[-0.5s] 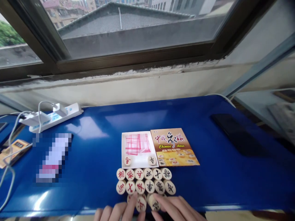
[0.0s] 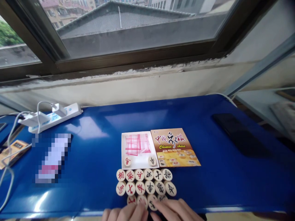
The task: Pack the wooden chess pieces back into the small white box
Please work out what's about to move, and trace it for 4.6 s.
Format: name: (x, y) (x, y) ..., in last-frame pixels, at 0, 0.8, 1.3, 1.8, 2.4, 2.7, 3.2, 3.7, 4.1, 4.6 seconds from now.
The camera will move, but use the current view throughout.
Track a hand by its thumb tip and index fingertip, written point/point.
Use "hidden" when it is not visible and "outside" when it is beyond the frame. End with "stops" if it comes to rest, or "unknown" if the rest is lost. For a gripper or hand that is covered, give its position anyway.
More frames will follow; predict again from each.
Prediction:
round wooden chess piece, red horse: (128, 162) (128, 162) (128, 162) (126, 160) (124, 157) (125, 155) (130, 151) stops

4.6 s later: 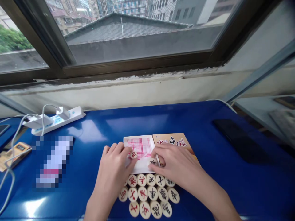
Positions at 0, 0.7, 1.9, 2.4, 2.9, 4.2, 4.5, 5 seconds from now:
round wooden chess piece, red horse: (133, 155) (134, 156) hidden hidden (135, 212) hidden hidden hidden
round wooden chess piece, black soldier: (153, 162) (145, 154) hidden hidden (169, 213) hidden hidden hidden
right hand: (155, 161)/(157, 162) (147, 155)/(147, 153) unknown

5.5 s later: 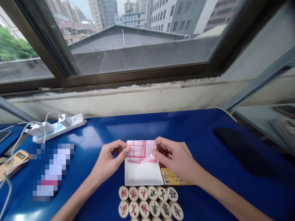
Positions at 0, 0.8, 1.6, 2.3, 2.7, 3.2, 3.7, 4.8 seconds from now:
folded white board sheet with red lines: (142, 151) (144, 155) (141, 147) (148, 157) (144, 155) (142, 158) (141, 160) (139, 160)
left hand: (129, 146)/(127, 155) (134, 151)/(128, 163) (128, 147)/(135, 154) (131, 150)/(129, 133) (129, 145)/(133, 151) (134, 150)/(131, 159) (134, 152)/(131, 156) (128, 145)/(130, 148)
right hand: (150, 150)/(156, 154) (153, 153)/(162, 156) (159, 148)/(155, 151) (158, 153)/(152, 151) (161, 158)/(149, 153) (152, 154)/(148, 144) (153, 155)/(149, 153) (152, 150)/(145, 148)

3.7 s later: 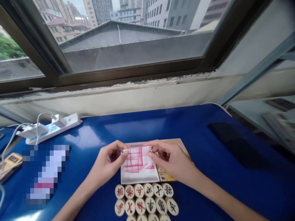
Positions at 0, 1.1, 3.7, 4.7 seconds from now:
round wooden chess piece, red horse: (120, 207) (120, 207) hidden (133, 158)
round wooden chess piece, black soldier: (172, 207) (172, 207) hidden (142, 158)
left hand: (129, 150)/(127, 154) (123, 144)/(125, 147) unknown
right hand: (149, 153)/(145, 151) (148, 148)/(141, 146) unknown

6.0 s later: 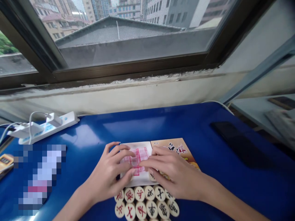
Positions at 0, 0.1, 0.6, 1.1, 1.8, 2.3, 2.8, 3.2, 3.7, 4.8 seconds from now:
round wooden chess piece, red elephant: (119, 196) (119, 196) (119, 196) (119, 196) (119, 196) (126, 188) (132, 180) (137, 175) (134, 171) (135, 177)
round wooden chess piece, black general: (170, 195) (170, 195) (170, 195) (170, 195) (170, 195) (170, 194) (175, 192) (148, 173) (144, 171) (145, 176)
left hand: (132, 168)/(134, 175) (131, 167)/(132, 176) (126, 159)/(132, 163) (122, 150)/(126, 146) (109, 169)/(115, 169) unknown
right hand: (150, 169)/(139, 169) (150, 169)/(141, 170) (150, 166)/(138, 162) (150, 163)/(139, 157) (171, 178)/(167, 183) (178, 201)/(172, 195) (182, 198)/(177, 191) (154, 179)/(150, 176) (153, 173)/(146, 167) (168, 168)/(160, 148)

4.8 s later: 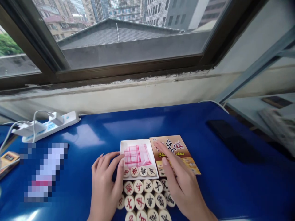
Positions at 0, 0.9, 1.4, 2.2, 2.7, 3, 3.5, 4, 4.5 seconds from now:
round wooden chess piece, red soldier: (120, 202) hidden hidden (138, 146) (133, 153) (134, 156) (130, 160) (129, 163) (127, 162)
round wooden chess piece, black horse: (170, 199) hidden hidden (147, 143) (142, 153) (144, 156) (147, 157) (148, 160) (149, 160)

